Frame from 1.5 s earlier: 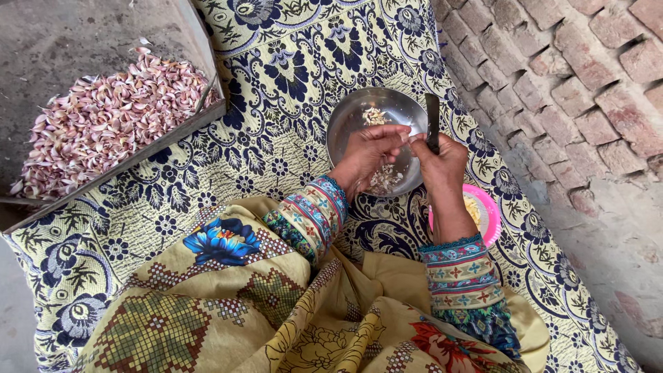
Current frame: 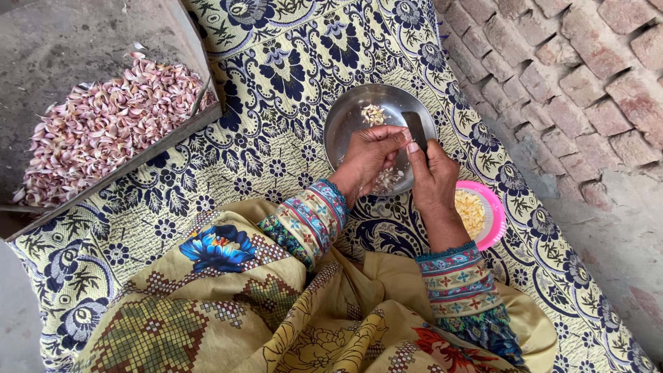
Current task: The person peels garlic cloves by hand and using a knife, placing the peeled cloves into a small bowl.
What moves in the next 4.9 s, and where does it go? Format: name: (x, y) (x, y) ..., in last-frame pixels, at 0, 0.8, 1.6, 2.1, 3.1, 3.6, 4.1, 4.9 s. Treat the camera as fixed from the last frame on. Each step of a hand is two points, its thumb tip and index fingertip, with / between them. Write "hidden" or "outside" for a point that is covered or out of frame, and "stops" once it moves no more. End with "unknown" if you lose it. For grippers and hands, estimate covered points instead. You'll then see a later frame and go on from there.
dark-bladed knife: (416, 135) (418, 144) (424, 132) (435, 136) (430, 152) (436, 154) (439, 148) (442, 153)
garlic clove: (406, 137) (399, 127) (400, 141) (410, 147) (411, 157) stops
left hand: (406, 136)/(411, 134) (394, 132)/(396, 129) (397, 141)/(401, 144) (403, 154)/(403, 143) (405, 159)/(409, 156) (410, 153)/(410, 153) (407, 153)/(407, 154) (411, 159)/(412, 158)
right hand: (411, 144)/(417, 163) (411, 153)/(418, 168) (404, 147)/(407, 136) (411, 149)/(415, 142) (411, 162)/(415, 149) (413, 161)/(419, 149) (414, 157)/(418, 148) (422, 161)/(423, 155)

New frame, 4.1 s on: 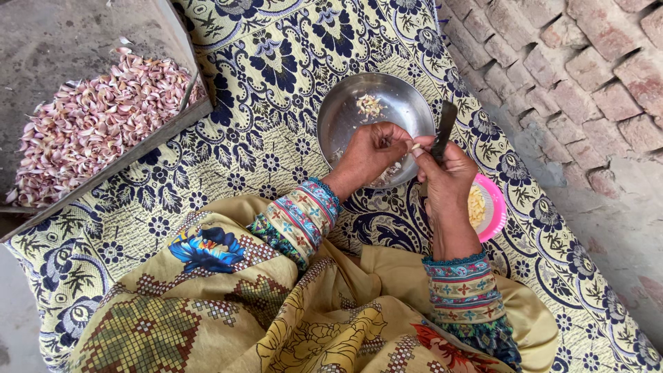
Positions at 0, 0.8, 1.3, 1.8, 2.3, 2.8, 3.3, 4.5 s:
dark-bladed knife: (440, 140) (444, 145) (450, 146) (451, 144) (444, 149) (441, 151) (447, 159) (418, 139)
left hand: (407, 146)/(407, 146) (411, 152)/(412, 151) (407, 145)/(410, 147) (410, 155)/(410, 151) (405, 160)/(407, 154) (406, 157)/(401, 153) (405, 149)/(401, 145) (358, 113)/(394, 124)
right hand: (414, 150)/(419, 140) (422, 154)/(424, 148) (421, 152)/(423, 145) (424, 153)/(425, 145) (416, 158)/(419, 150) (413, 159)/(417, 148) (419, 157)/(427, 146) (401, 155)/(408, 138)

